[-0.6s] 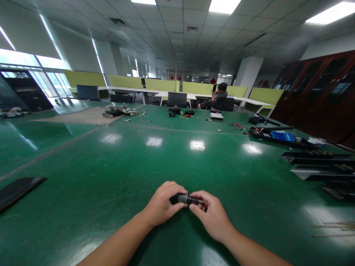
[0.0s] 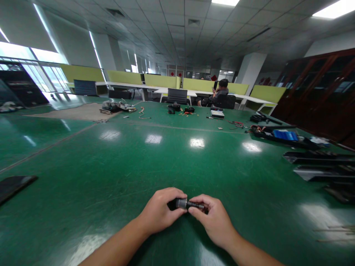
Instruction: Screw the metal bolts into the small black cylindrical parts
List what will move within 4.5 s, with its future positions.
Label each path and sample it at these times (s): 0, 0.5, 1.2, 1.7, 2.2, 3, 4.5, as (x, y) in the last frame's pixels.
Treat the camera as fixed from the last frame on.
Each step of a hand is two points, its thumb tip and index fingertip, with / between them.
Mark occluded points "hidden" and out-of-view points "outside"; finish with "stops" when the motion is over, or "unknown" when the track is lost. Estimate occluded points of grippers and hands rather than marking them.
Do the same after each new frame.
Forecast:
black cylindrical part with metal bolt: (182, 203) (181, 203) (181, 204) (180, 204) (179, 202) (179, 200) (176, 195)
left hand: (184, 210)/(188, 199) (183, 209)/(187, 198) (182, 209)/(186, 199) (182, 209)/(186, 198) (182, 208)/(184, 197) (181, 206)/(183, 196) (179, 200)/(179, 189)
right hand: (190, 208)/(189, 204) (191, 208)/(189, 206) (191, 209)/(191, 207) (192, 208)/(193, 208) (193, 205)/(194, 207) (193, 205)/(195, 205) (204, 193)/(202, 200)

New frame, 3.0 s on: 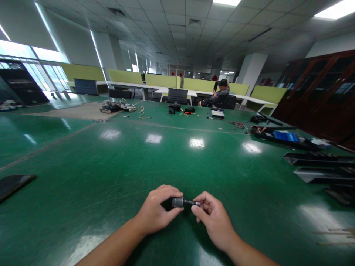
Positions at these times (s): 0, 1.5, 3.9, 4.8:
left hand: (180, 207)/(183, 197) (178, 201)/(178, 190) unknown
right hand: (193, 206)/(195, 207) (204, 195)/(202, 201) (190, 238)/(182, 233) (188, 245)/(180, 234)

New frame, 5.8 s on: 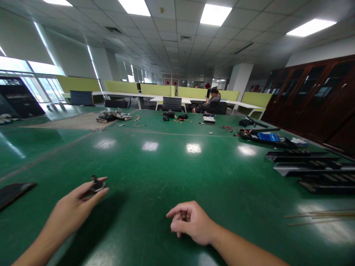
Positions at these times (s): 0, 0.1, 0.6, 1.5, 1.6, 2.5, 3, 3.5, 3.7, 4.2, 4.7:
black cylindrical part with metal bolt: (97, 186) (126, 175) (169, 190) (173, 195) (173, 195) (171, 195) stops
left hand: (109, 189)/(107, 179) (133, 181)/(132, 171) (170, 194)/(175, 186) (174, 200)/(177, 191) (175, 200)/(178, 190) (174, 199)/(177, 190) stops
right hand: (171, 228)/(167, 218) (174, 215)/(172, 209) (182, 198)/(187, 182) (180, 198)/(178, 195) stops

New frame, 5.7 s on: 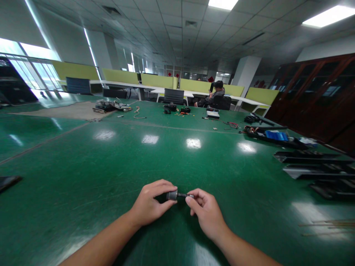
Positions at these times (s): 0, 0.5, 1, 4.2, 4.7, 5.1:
right hand: (187, 197)/(187, 198) (189, 195)/(188, 197) (190, 195)/(189, 197) (183, 230)/(172, 226) (182, 233)/(171, 229) (182, 233)/(172, 227)

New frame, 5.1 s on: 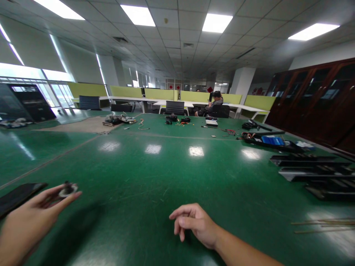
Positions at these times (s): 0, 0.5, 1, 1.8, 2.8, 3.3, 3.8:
black cylindrical part with metal bolt: hidden (169, 187) (174, 196) (175, 197) (174, 195) (173, 194) (172, 192)
right hand: (179, 222)/(171, 219) (187, 197)/(189, 185) (183, 201)/(182, 194) (183, 200)/(180, 198) (183, 197)/(182, 198) (184, 195)/(183, 196) (185, 193)/(184, 195)

